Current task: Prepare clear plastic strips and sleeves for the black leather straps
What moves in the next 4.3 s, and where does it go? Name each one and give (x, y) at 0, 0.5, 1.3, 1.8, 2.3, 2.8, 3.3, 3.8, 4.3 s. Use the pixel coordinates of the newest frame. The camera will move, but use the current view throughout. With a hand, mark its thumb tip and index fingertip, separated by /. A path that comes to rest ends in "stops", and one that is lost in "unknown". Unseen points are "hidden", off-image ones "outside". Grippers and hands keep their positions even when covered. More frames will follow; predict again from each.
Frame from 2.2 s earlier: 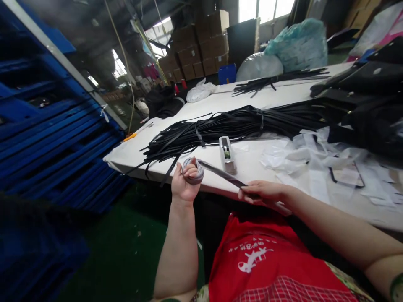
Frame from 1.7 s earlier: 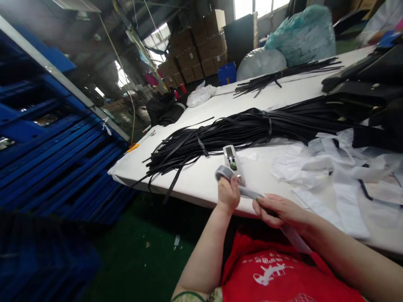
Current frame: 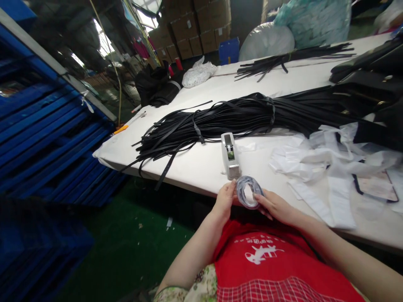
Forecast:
black strap in clear sleeve: (249, 192) (262, 221) (276, 237) (279, 228) (277, 228) (277, 232) (267, 231) stops
small paper strip: hidden hidden hidden hidden outside (370, 202) (283, 211) (294, 224) (276, 237)
left hand: (234, 178)/(242, 185) (263, 207)/(263, 202) (281, 216)/(275, 226) (278, 210)/(279, 220) (280, 211)/(280, 219) (278, 209)/(283, 220) (267, 208)/(275, 218) (267, 206)/(274, 214) (265, 207)/(272, 212)
right hand: (254, 195)/(255, 204) (263, 223)/(260, 217) (272, 233)/(271, 229) outside outside (367, 201)/(357, 197) (290, 224)/(277, 212) (281, 223)/(283, 230) (275, 227)/(270, 229)

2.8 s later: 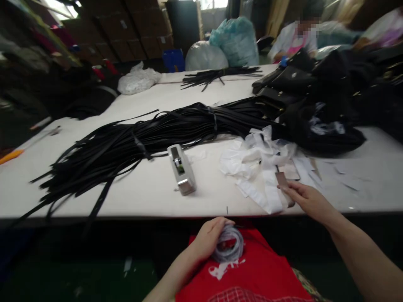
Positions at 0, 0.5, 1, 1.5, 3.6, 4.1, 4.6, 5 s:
black strap in clear sleeve: (229, 243) (221, 245) (223, 241) (220, 243) hidden hidden (228, 231) (232, 235)
small paper strip: (284, 188) (228, 222) (239, 231) (229, 248) hidden hidden (234, 229) (234, 226)
left hand: (226, 219)/(233, 226) (217, 221)/(227, 226) (218, 218)/(227, 221) (216, 220)/(224, 221) unknown
right hand: (282, 188)/(278, 185) (234, 235)/(224, 224) (228, 235)/(232, 240) (227, 238)/(224, 241) unknown

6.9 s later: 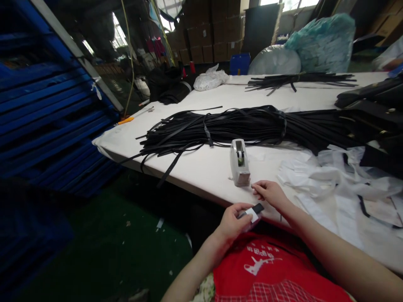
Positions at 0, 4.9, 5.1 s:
left hand: (256, 217)/(254, 209) (223, 166)/(225, 166) (226, 147)/(228, 146)

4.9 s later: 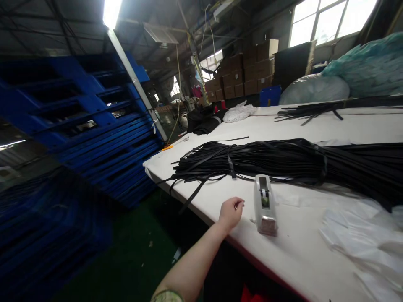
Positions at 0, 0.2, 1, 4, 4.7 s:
long clear plastic sleeve: hidden hidden hidden (100, 217) (230, 267)
left hand: (242, 203)/(245, 203) (245, 183)/(248, 181) (290, 291)/(297, 301) (93, 234)/(97, 232) (240, 288)/(234, 282)

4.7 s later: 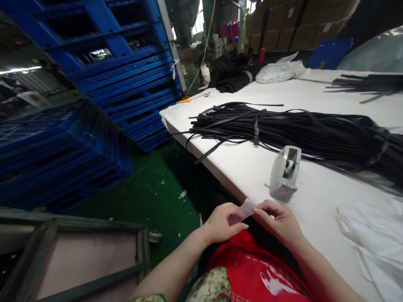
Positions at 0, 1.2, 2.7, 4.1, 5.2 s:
long clear plastic sleeve: (243, 211) (247, 211) (248, 216) (260, 222) (259, 229)
left hand: (250, 226)/(244, 222) (249, 202)/(255, 207) (255, 205)/(255, 207) (264, 239)/(254, 238) (268, 241)/(257, 246)

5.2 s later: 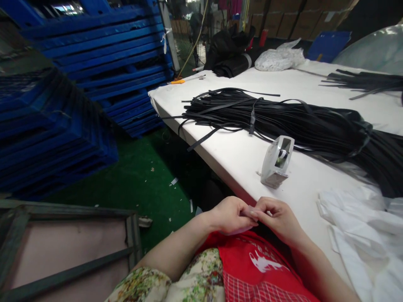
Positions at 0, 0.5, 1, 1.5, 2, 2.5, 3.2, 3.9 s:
long clear plastic sleeve: (251, 213) (247, 209) (248, 202) (238, 208) (241, 210) (242, 212) (242, 217) (243, 212)
right hand: (250, 211)/(257, 221) (249, 208)/(248, 214) (244, 220)/(244, 199) (238, 215)/(236, 223) (241, 216)/(239, 224) (242, 216)/(240, 223) (242, 219)/(238, 224) (248, 210)/(246, 215)

